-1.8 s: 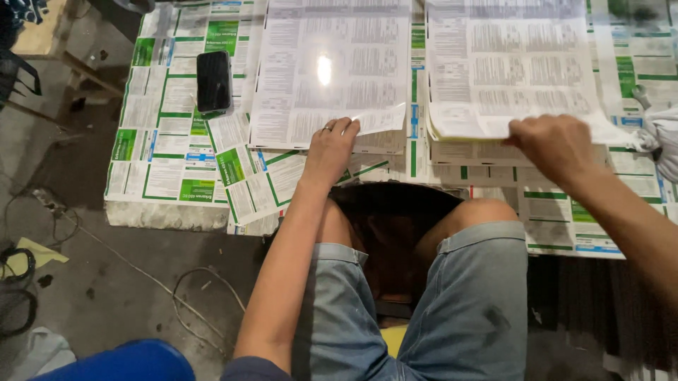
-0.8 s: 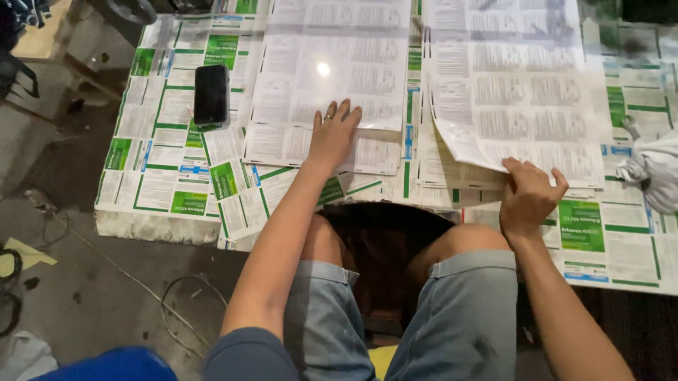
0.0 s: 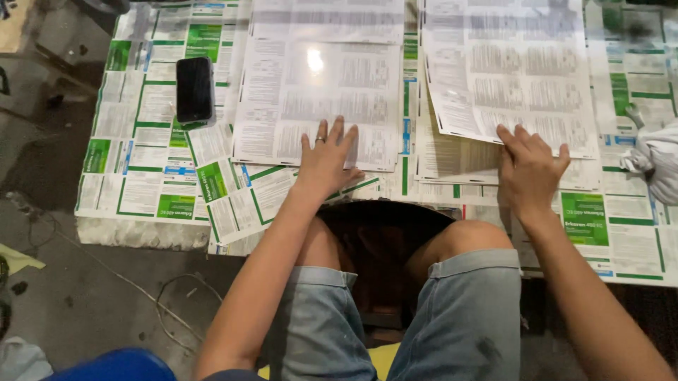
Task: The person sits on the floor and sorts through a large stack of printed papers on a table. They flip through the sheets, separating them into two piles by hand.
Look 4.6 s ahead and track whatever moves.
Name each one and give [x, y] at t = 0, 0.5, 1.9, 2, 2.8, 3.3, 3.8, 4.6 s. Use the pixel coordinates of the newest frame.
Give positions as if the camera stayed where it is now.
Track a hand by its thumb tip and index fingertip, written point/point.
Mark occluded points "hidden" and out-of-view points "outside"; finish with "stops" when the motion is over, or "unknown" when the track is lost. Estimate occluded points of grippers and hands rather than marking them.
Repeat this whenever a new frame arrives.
glossy printed sheet: [320, 93] [318, 74] [315, 58] [319, 62] [319, 43] [325, 27] hidden hidden
glossy printed sheet: hidden hidden hidden hidden [303, 135] [303, 135] [323, 77] [324, 73]
printed sheet with yellow backing: [509, 70] [503, 35] hidden hidden hidden hidden hidden hidden
printed sheet with yellow backing: hidden [502, 151] [525, 63] [522, 68] [511, 69] [513, 75] [510, 57] [510, 10]
printed sheet with yellow backing: hidden hidden hidden hidden hidden hidden [506, 157] [511, 115]
left hand: [359, 177]/[353, 127] [349, 162]/[349, 151] [340, 147]/[352, 125] [339, 150]/[354, 127] [352, 104]/[358, 77] [364, 164]/[361, 119] [340, 170]/[350, 149] [342, 162]/[348, 149]
right hand: [503, 153]/[501, 133] [472, 123]/[489, 90] [488, 167]/[486, 150] [495, 165]/[492, 150] [492, 163]/[492, 149] [492, 165]/[493, 148] [469, 136]/[489, 101] [468, 198]/[480, 151]

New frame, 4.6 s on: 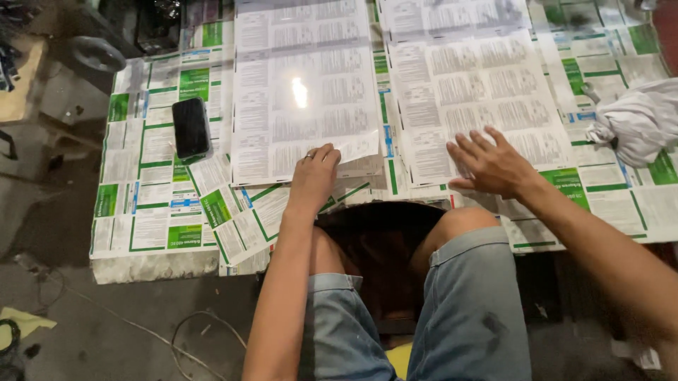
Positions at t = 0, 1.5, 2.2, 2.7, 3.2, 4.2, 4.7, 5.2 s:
glossy printed sheet: [305, 93] [301, 92] [306, 67] [302, 52] hidden hidden hidden hidden
glossy printed sheet: hidden hidden [283, 125] [283, 125] [283, 125] [270, 122] [279, 126] [318, 104]
printed sheet with yellow backing: [475, 104] [471, 75] [474, 76] [474, 71] [472, 55] hidden hidden hidden
printed sheet with yellow backing: hidden hidden hidden hidden [481, 157] [481, 111] [475, 111] [474, 98]
left hand: [333, 169]/[336, 156] [336, 162]/[340, 146] [334, 129]/[342, 108] [335, 137]/[336, 110] [334, 178]/[331, 148] [333, 158]/[333, 151] [334, 153]/[329, 146] [331, 153]/[331, 138]
right hand: [451, 183]/[454, 140] [484, 158]/[478, 143] [484, 160]/[482, 145] [481, 157]/[479, 138] [464, 147]/[477, 114] [468, 207]/[462, 150] [469, 185]/[456, 174] [457, 182]/[457, 172]

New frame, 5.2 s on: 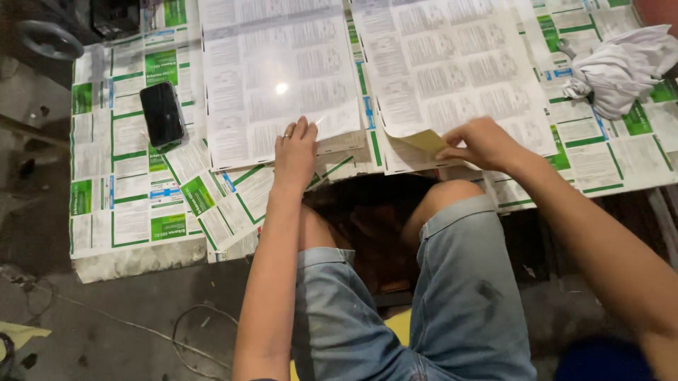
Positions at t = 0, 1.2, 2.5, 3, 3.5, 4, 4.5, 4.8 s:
glossy printed sheet: [281, 80] [306, 50] hidden hidden hidden hidden hidden hidden
glossy printed sheet: hidden [269, 151] [269, 151] [283, 89] stops
printed sheet with yellow backing: [453, 72] [472, 73] hidden hidden hidden hidden hidden hidden
printed sheet with yellow backing: hidden hidden [452, 63] [448, 58] [469, 69] [452, 60] [450, 50] [446, 47]
left hand: [312, 138]/[311, 122] [318, 120]/[313, 97] [321, 167]/[319, 139] [319, 168]/[319, 140] [319, 167]/[318, 140] [310, 157]/[314, 149] stops
right hand: [441, 159]/[441, 149] [470, 147]/[459, 136] [468, 137]/[464, 131] [460, 122]/[466, 120] [465, 104]/[477, 106] [450, 141]/[446, 126] [463, 118]/[458, 116] [451, 107]/[440, 99]

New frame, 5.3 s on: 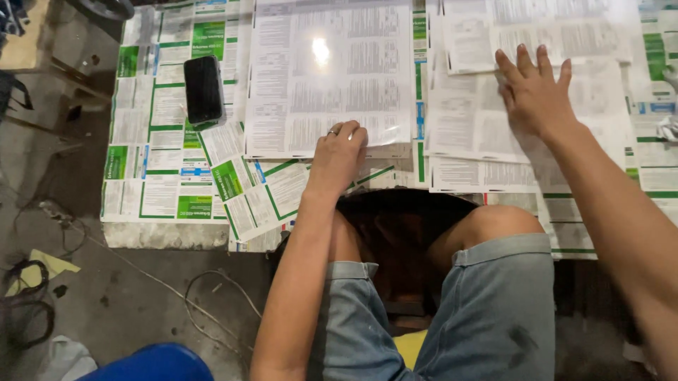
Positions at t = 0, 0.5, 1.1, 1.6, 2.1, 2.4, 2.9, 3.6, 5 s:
glossy printed sheet: [331, 68] [326, 63] [328, 55] [342, 38] [335, 11] [331, 0] hidden hidden hidden
glossy printed sheet: hidden hidden hidden hidden [351, 98] [351, 98] [318, 70] [310, 79] [326, 67]
printed sheet with yellow backing: [535, 30] outside hidden hidden hidden hidden hidden hidden hidden
printed sheet with yellow backing: [514, 114] [522, 113] [566, 78] [590, 71] [578, 53] [564, 62] [538, 46] [518, 25] hidden
printed sheet with yellow backing: hidden hidden hidden hidden hidden hidden hidden [524, 127] [542, 56]
left hand: [359, 149]/[361, 138] [358, 143]/[362, 135] [353, 132]/[360, 123] [356, 114]/[361, 105] [346, 88]/[358, 49] [375, 148]/[366, 100] [360, 134]/[361, 134] [365, 134]/[363, 134] [367, 130]/[378, 115]
right hand: [499, 89]/[498, 57] [493, 208]/[505, 147] [550, 157]/[546, 154] [543, 160]/[539, 142] [548, 153]/[542, 132] [546, 152]/[540, 133] [539, 139]/[535, 122] [497, 87]/[518, 49] [525, 157]/[518, 141]

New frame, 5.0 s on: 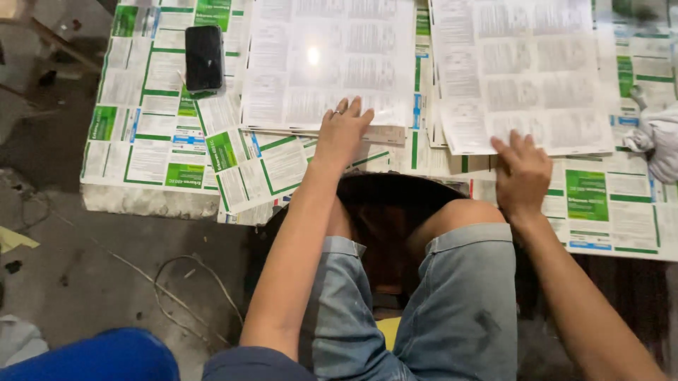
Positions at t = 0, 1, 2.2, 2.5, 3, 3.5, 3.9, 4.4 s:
glossy printed sheet: [331, 51] [342, 18] hidden hidden hidden hidden hidden hidden
glossy printed sheet: hidden [319, 97] [334, 71] [335, 70] [330, 67] [324, 57] [335, 55] [333, 40]
printed sheet with yellow backing: [519, 70] [527, 74] [513, 39] [517, 28] hidden hidden hidden hidden
printed sheet with yellow backing: hidden hidden [509, 95] [509, 95] [511, 58] [541, 60] [535, 77] [535, 73]
left hand: [359, 125]/[370, 111] [365, 81]/[370, 59] [366, 133]/[362, 129] [374, 130]/[369, 127] [372, 122]/[372, 119] [369, 117]/[374, 109] [366, 124]/[373, 116] [364, 105]/[371, 95]
right hand: [500, 159]/[495, 144] [511, 160]/[511, 135] [482, 109]/[501, 71] [497, 160]/[499, 115] [515, 129]/[522, 125] [527, 128]/[519, 114] [511, 150]/[505, 133] [507, 152]/[505, 131]

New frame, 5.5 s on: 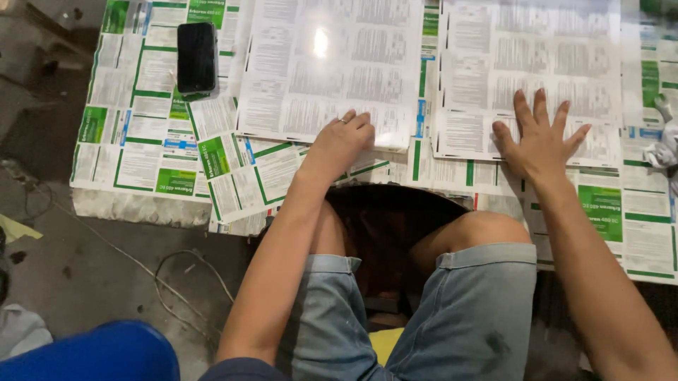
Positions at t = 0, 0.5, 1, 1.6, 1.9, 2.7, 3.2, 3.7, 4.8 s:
glossy printed sheet: [331, 61] [333, 61] [332, 63] [330, 66] [335, 65] [336, 53] [337, 33] [341, 12] hidden
glossy printed sheet: hidden hidden hidden hidden hidden hidden [368, 99] [368, 99] [310, 52]
printed sheet with yellow backing: [532, 53] [533, 33] hidden hidden hidden hidden hidden hidden hidden
printed sheet with yellow backing: hidden [528, 111] [533, 82] [530, 74] [532, 70] [534, 81] [537, 74] [537, 66] [515, 47]
left hand: [363, 144]/[364, 133] [365, 124]/[359, 127] [371, 128]/[362, 125] [368, 128]/[366, 124] [369, 128]/[367, 125] [364, 130]/[373, 112] [365, 100]/[373, 77] [379, 115]/[377, 82] [363, 135]/[366, 126]
right hand: [495, 127]/[519, 93] [483, 115]/[514, 69] [506, 162]/[495, 130] [521, 153]/[507, 133] [513, 144]/[532, 138] [518, 148]/[510, 136] [515, 150]/[515, 129] [512, 150]/[513, 124] [484, 104]/[504, 70]

